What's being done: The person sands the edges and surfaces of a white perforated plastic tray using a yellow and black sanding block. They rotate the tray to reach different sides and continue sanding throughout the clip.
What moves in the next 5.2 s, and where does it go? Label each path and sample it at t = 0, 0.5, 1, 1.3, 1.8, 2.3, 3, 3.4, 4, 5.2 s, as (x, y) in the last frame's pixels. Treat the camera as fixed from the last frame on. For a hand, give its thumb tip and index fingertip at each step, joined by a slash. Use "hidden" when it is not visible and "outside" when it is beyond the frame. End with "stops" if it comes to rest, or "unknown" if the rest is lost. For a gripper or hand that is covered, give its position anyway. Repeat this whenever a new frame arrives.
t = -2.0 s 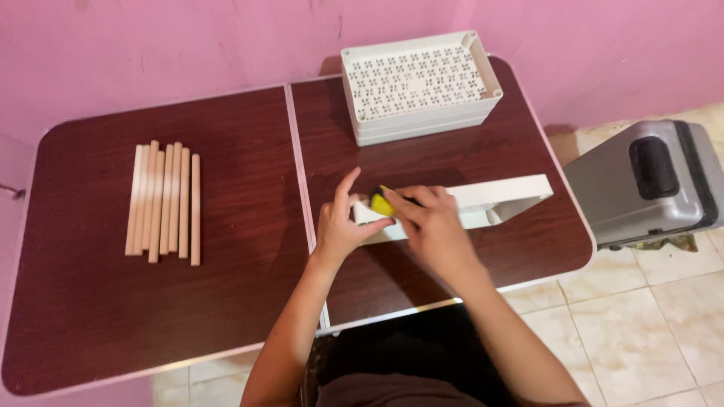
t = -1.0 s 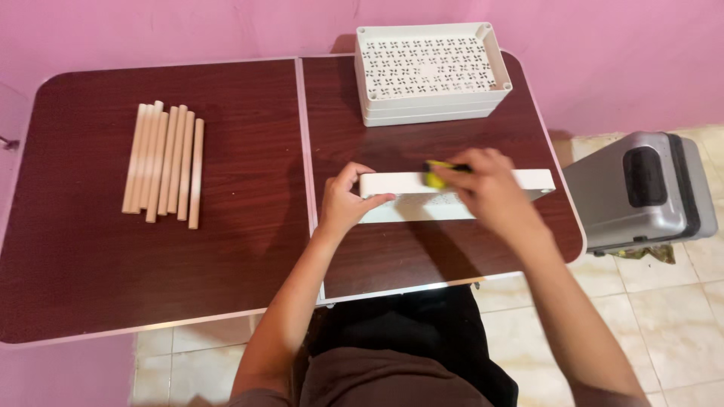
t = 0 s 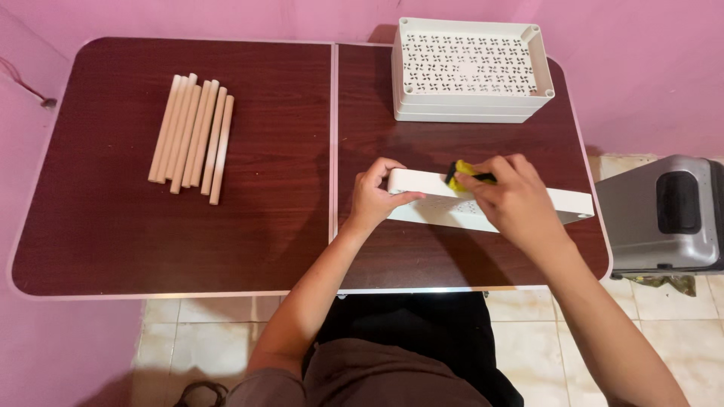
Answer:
white perforated plastic tray: (481, 206) (493, 209) (487, 214) (486, 210) (485, 210) (488, 209) (486, 209) (485, 206) (486, 206) (497, 214)
yellow and black sanding block: (468, 177) (411, 168) (550, 200) (513, 189) (526, 201) (497, 193) (530, 199) (533, 193) (543, 194) (417, 178)
right hand: (472, 192)/(453, 175) (398, 194)/(379, 177) (547, 216)/(538, 195) (507, 211)/(504, 182) (522, 217)/(511, 194) (500, 216)/(488, 193) (530, 215)/(542, 182) (530, 205)/(542, 179) (541, 207)/(542, 184) (422, 194)/(407, 174)

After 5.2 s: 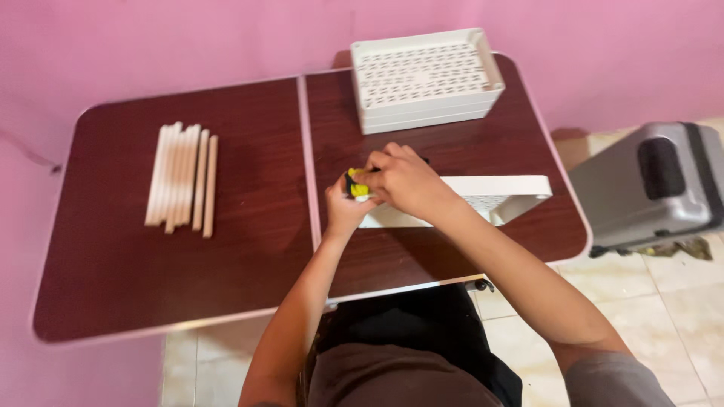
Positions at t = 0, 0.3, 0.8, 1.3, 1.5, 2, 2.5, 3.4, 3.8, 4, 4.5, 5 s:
white perforated plastic tray: (458, 200) (438, 203) (447, 194) (445, 190) (444, 190) (446, 190) (454, 188) (454, 191) (449, 195) (447, 199) (453, 201) (450, 207)
yellow and black sanding block: (366, 182) (495, 177) (440, 174) (540, 158) (460, 164) (518, 163) (424, 175) (401, 182) (478, 185) (497, 183) (357, 192) (482, 196)
left hand: (385, 194)/(366, 182) (385, 198)/(366, 187) (391, 193)/(372, 184) (394, 192)/(373, 180) (394, 192)/(374, 182) (394, 195)/(375, 183) (395, 198)/(375, 183) (388, 195)/(370, 185) (389, 199)/(372, 187) (392, 200)/(373, 187) (377, 195)/(363, 180) (392, 208)/(371, 192)
right hand: (375, 196)/(357, 180) (500, 190)/(490, 167) (440, 188)/(444, 160) (536, 166)/(549, 139) (458, 180)/(466, 150) (517, 174)/(523, 147) (423, 194)/(424, 164) (401, 203)/(399, 176) (484, 198)/(470, 179) (506, 194)/(487, 181) (357, 204)/(336, 200) (490, 210)/(469, 195)

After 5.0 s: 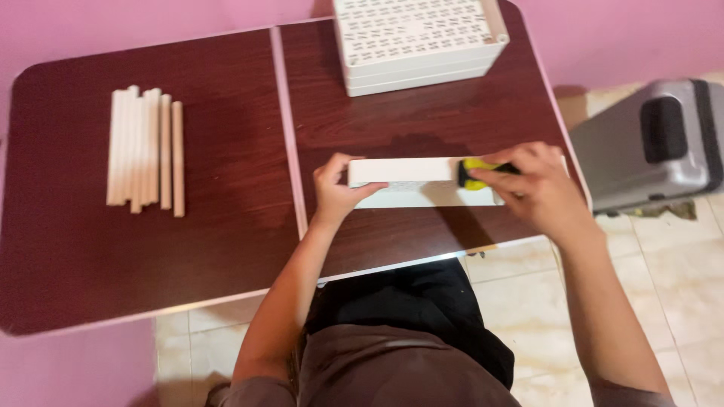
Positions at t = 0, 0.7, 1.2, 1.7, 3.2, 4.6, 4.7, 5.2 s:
white perforated plastic tray: (448, 183) (452, 179) (452, 175) (458, 169) (449, 172) (455, 170) (457, 169) (452, 175)
yellow and black sanding block: (484, 173) (462, 155) (541, 153) (406, 149) (529, 135) (348, 169) (356, 170) (560, 135)
left hand: (385, 182)/(362, 165) (376, 181)/(364, 159) (376, 182)/(364, 161) (381, 179)/(366, 160) (382, 182)/(365, 162) (370, 178)/(356, 156) (372, 179)/(356, 155) (380, 182)/(363, 164)
right hand: (492, 189)/(470, 173) (457, 170)/(463, 140) (538, 162)/(547, 135) (404, 169)/(411, 136) (527, 148)/(539, 114) (359, 182)/(338, 162) (367, 183)/(348, 157) (557, 143)/(562, 114)

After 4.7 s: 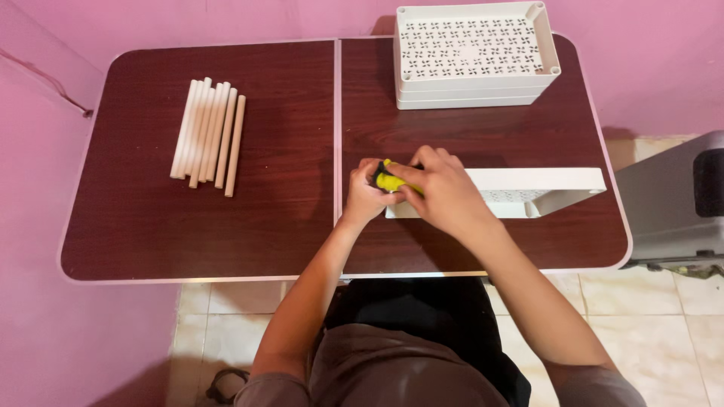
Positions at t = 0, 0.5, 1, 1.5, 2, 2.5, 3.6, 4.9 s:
white perforated plastic tray: (491, 192) (485, 198) (491, 200) (483, 197) (475, 199) (483, 182) (477, 191) (487, 183)
yellow and black sanding block: (395, 180) (601, 170) (458, 174) (602, 163) (557, 166) (411, 169) (602, 176) (582, 205)
left hand: (406, 193)/(393, 168) (413, 196)/(400, 178) (415, 196)/(400, 183) (413, 197)/(400, 186) (405, 195)/(391, 184) (402, 186)/(386, 177) (407, 204)/(395, 181) (595, 185)/(578, 171)
right hand: (404, 194)/(389, 167) (597, 178)/(605, 150) (457, 189)/(463, 164) (604, 169)/(615, 156) (550, 182)/(559, 157) (417, 189)/(402, 166) (601, 172)/(613, 148) (595, 188)/(590, 178)

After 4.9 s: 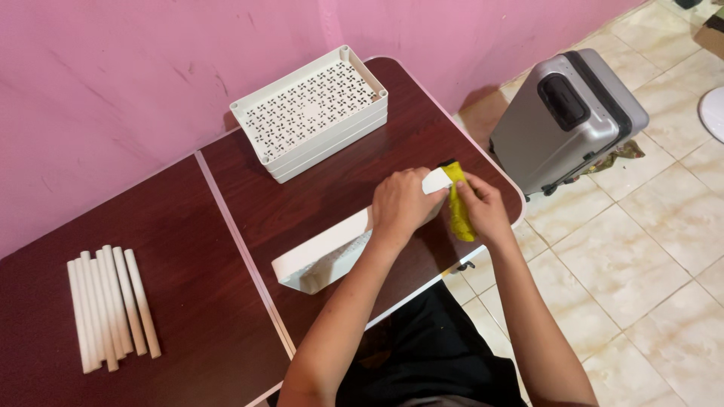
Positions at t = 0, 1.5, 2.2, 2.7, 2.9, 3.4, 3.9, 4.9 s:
white perforated plastic tray: (362, 232) (352, 236) (350, 238) (346, 238) (347, 238) (348, 235) (351, 234) (226, 272)
yellow and black sanding block: (458, 200) (450, 180) (433, 198) (434, 196) (440, 194) (462, 202) (445, 210) (230, 227)
left hand: (447, 190)/(429, 182) (435, 213)/(417, 170) (423, 211)/(415, 146) (423, 213)/(413, 146) (424, 214)/(413, 145) (424, 211)/(420, 156) (440, 207)/(429, 185) (177, 289)/(148, 268)
right hand: (459, 182)/(452, 173) (454, 194)/(445, 177) (453, 212)/(427, 201) (455, 214)/(427, 203) (463, 212)/(434, 200) (465, 201)/(458, 184) (448, 199)/(448, 179) (245, 240)/(212, 219)

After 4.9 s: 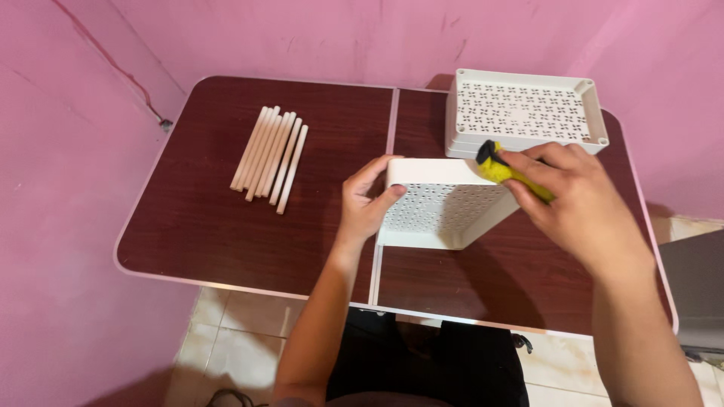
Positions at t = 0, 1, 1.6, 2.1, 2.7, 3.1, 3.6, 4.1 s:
white perforated plastic tray: (447, 201) (463, 209) (465, 208) (469, 208) (468, 208) (467, 216) (467, 218) (479, 218)
yellow and black sanding block: (509, 172) (522, 176) (457, 172) (476, 160) (520, 182) (437, 183) (451, 186) (600, 219)
left hand: (406, 187)/(399, 158) (419, 201)/(413, 172) (420, 202)/(413, 175) (427, 207)/(419, 177) (435, 210)/(427, 184) (437, 214)/(427, 185) (436, 210)/(424, 188) (435, 208)/(425, 186)
right hand: (509, 189)/(502, 157) (520, 189)/(519, 155) (466, 198)/(447, 167) (482, 184)/(482, 146) (525, 205)/(501, 172) (446, 203)/(423, 180) (460, 204)/(430, 179) (595, 213)/(596, 182)

